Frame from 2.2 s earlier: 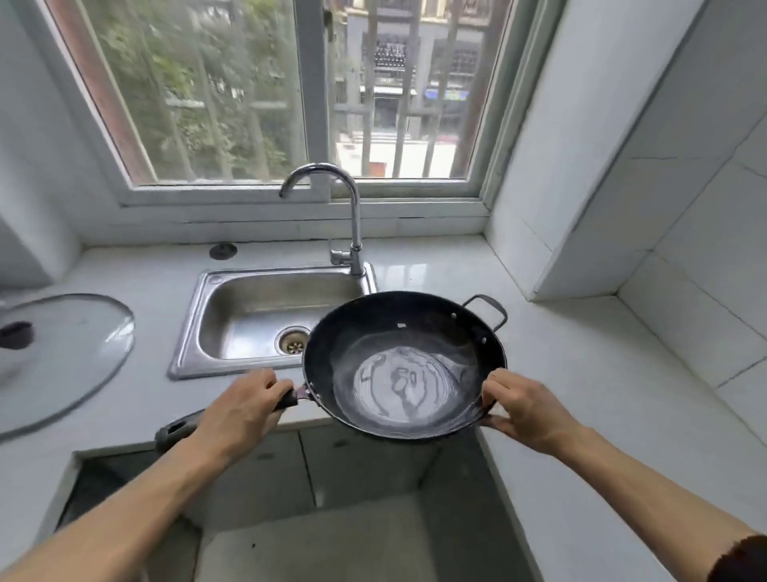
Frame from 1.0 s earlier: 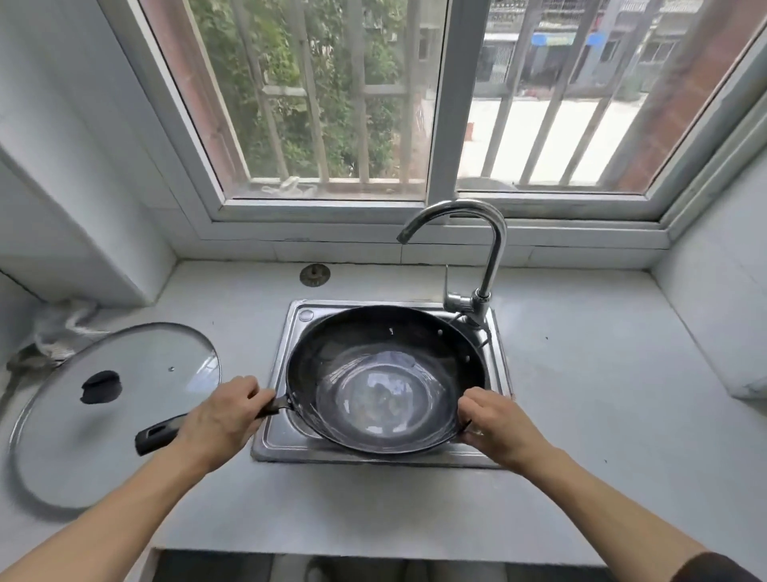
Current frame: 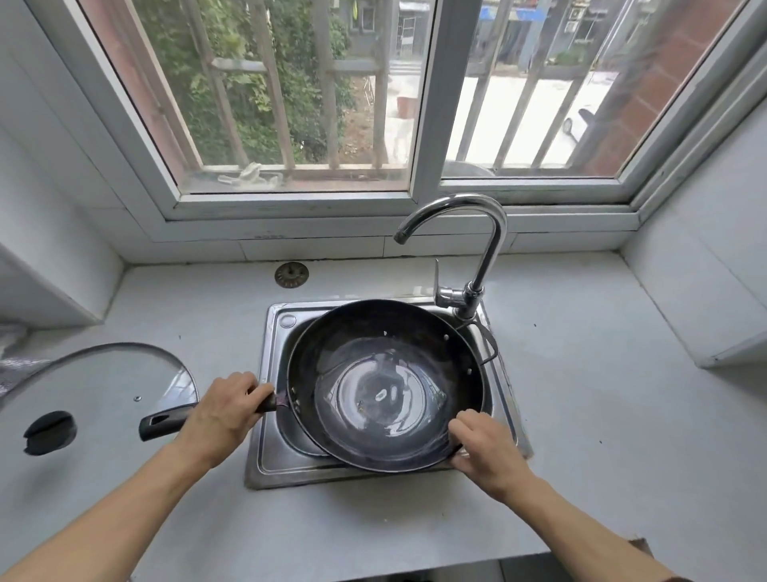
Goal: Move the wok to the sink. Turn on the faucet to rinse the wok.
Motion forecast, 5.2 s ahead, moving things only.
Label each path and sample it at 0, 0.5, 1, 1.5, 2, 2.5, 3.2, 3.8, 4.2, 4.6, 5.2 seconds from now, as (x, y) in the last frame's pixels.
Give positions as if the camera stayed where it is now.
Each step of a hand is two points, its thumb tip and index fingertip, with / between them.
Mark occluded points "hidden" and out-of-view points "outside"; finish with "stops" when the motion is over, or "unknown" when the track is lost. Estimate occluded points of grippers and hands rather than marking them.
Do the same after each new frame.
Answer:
chrome faucet lever: (440, 288) (440, 288) (440, 288) (440, 288) (440, 288) (440, 288) (438, 272) stops
left hand: (253, 427)/(262, 405) (281, 405)/(285, 377) (266, 418)/(270, 400) (281, 422)/(284, 405) (284, 427)/(284, 408) (282, 429)/(284, 408) (279, 447)/(283, 414) (278, 446)/(283, 410) (280, 443)/(285, 406) stops
right hand: (467, 465)/(463, 448) (435, 413)/(439, 372) (466, 364)/(476, 321) (481, 360)/(479, 320) (477, 361)/(482, 320) (431, 314)/(429, 281) (444, 297)/(432, 286) stops

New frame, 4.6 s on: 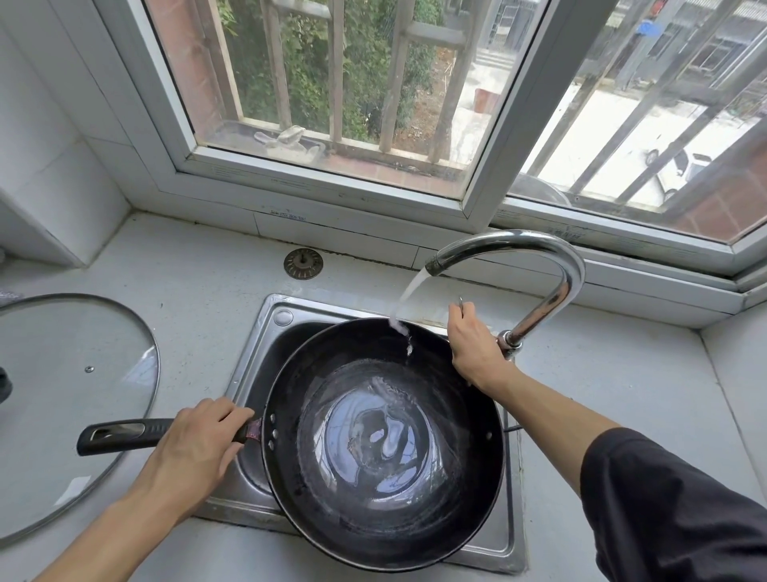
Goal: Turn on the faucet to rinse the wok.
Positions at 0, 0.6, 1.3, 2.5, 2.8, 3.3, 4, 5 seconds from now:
black wok: (383, 443) (383, 442) (382, 443) (379, 440) (382, 442) (380, 441) (366, 447) (417, 446)
chrome faucet lever: (461, 310) (464, 308) (463, 309) (464, 330) (464, 330) (464, 330) (464, 330) hidden
left hand: (232, 468)/(248, 425) (230, 469)/(248, 422) (229, 468)/(246, 425) (218, 475)/(241, 436) (204, 468)/(235, 443) (206, 456)/(234, 437) (180, 414)/(214, 403) (262, 350)/(288, 347)
right hand: (473, 346)/(452, 325) (471, 341)/(454, 325) (472, 342)/(454, 326) (506, 435)/(472, 384) (509, 426)/(476, 381) (506, 445)/(471, 382) (517, 465)/(485, 403) (605, 545)/(567, 439)

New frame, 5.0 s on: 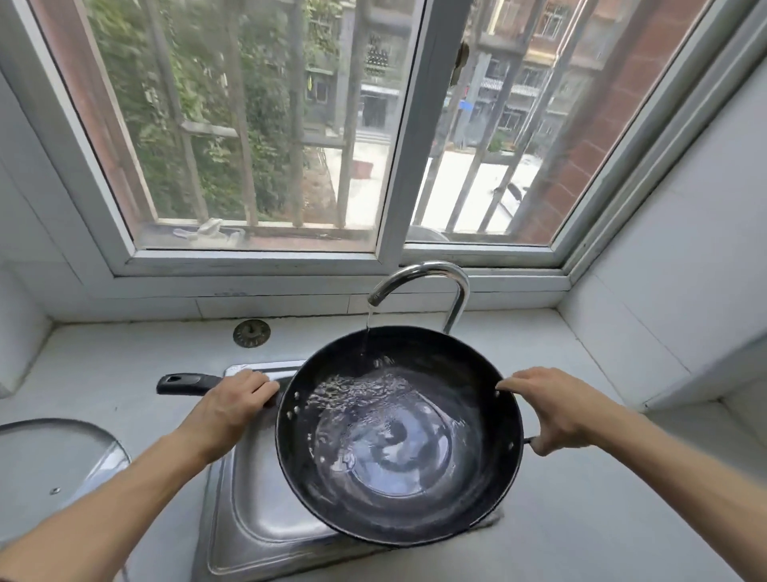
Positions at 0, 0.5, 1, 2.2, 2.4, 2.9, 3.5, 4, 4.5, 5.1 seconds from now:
black wok: (399, 434) (422, 428) (438, 434) (419, 415) (419, 413) (418, 400) (416, 395) (424, 384) (403, 375) (350, 353)
left hand: (247, 409)/(270, 398) (285, 402)/(299, 388) (307, 399)/(323, 387) (304, 359)/(315, 353) (306, 359)/(317, 354) (305, 349)/(316, 345) (300, 375)/(310, 361) (307, 358)/(314, 349) (290, 347)/(293, 339) (224, 343)/(225, 333)
right hand: (533, 444)/(493, 390) (559, 451)/(521, 389) (580, 463)/(540, 398) (523, 507)/(519, 433) (518, 506)/(518, 435) (505, 493)/(509, 437) (522, 472)/(511, 419) (523, 459)/(514, 414) (490, 450)/(492, 408) (442, 404)/(444, 371)

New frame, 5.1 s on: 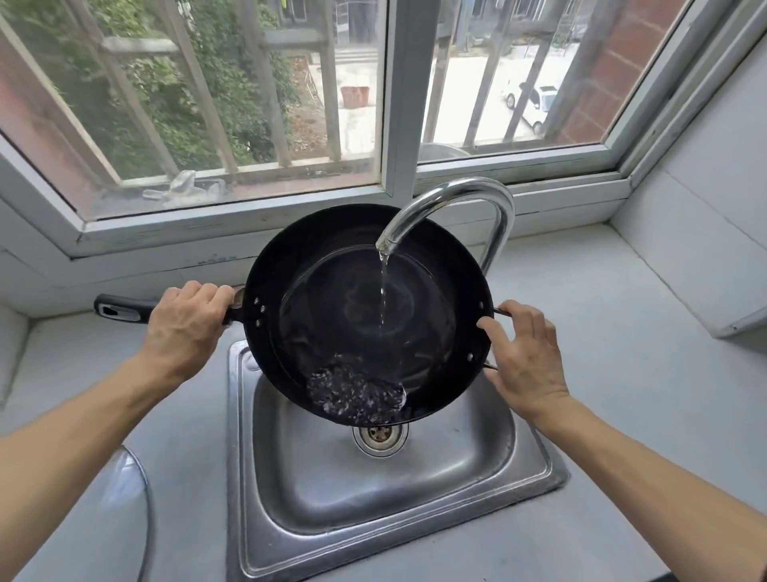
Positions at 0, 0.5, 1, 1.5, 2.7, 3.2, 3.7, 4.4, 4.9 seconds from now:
black wok: (367, 316) (336, 317) (315, 316) (293, 305) (255, 314) (277, 349) (302, 389) (339, 426) (393, 432)
left hand: (214, 321)/(212, 311) (172, 330)/(168, 323) (134, 337)/(141, 325) (92, 337)/(104, 318) (38, 375)/(41, 349) (65, 405)/(73, 389) (110, 418)/(116, 408) (157, 440)/(170, 420) (225, 431)/(237, 415)
right hand: (486, 362)/(486, 323) (449, 355)/(454, 311) (430, 346)/(434, 302) (410, 331)/(413, 292) (384, 325)/(386, 285) (405, 358)/(402, 311) (444, 393)/(426, 341) (485, 421)/(456, 365) (545, 424)/(508, 369)

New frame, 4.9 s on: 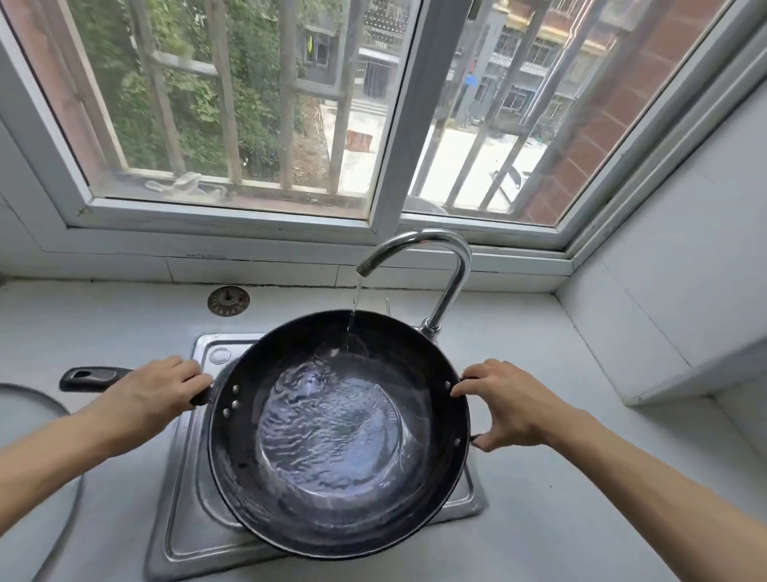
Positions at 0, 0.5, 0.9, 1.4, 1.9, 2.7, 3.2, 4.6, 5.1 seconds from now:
black wok: (339, 433) (324, 447) (312, 472) (317, 486) (317, 478) (323, 473) (319, 471) (328, 408) (333, 397)
left hand: (180, 413)/(197, 397) (155, 415)/(175, 402) (129, 462)/(154, 434) (160, 470)/(167, 459) (152, 464)/(172, 450) (148, 454)/(178, 437) (160, 437)/(186, 428) (163, 425)/(191, 384) (184, 411)/(212, 373)
right hand: (469, 442)/(448, 393) (457, 459)/(431, 411) (448, 477)/(424, 421) (444, 476)/(422, 427) (428, 460)/(410, 430) (421, 469)/(416, 437) (424, 470)/(418, 452) (463, 385)/(439, 354) (462, 376)/(435, 342)

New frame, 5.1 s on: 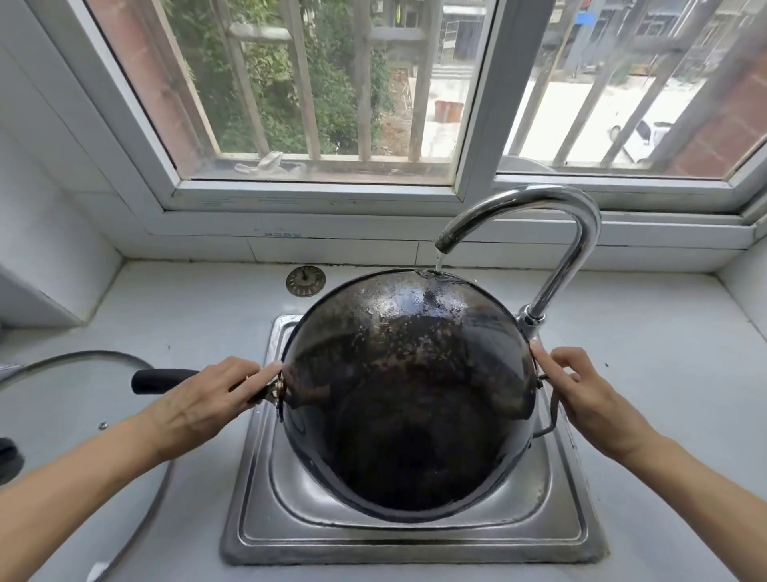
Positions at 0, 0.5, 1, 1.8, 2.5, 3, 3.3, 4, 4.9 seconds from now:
black wok: (407, 395) (413, 376) (435, 374) (478, 368) (469, 355) (423, 341) (396, 339) (364, 330) (450, 356)
left hand: (253, 395)/(279, 358) (264, 368)/(291, 340) (282, 352)/(317, 327) (326, 324)/(364, 300) (315, 307)/(361, 284) (285, 315)/(312, 288) (254, 323)/(281, 297) (221, 324)/(245, 293) (311, 324)/(336, 301)
right hand: (575, 382)/(538, 337) (572, 376)/(531, 326) (599, 389)/(562, 338) (646, 417)/(618, 361) (627, 407)/(610, 354) (576, 372)/(554, 325) (553, 357)/(523, 311) (516, 336)/(490, 295) (614, 387)/(589, 336)

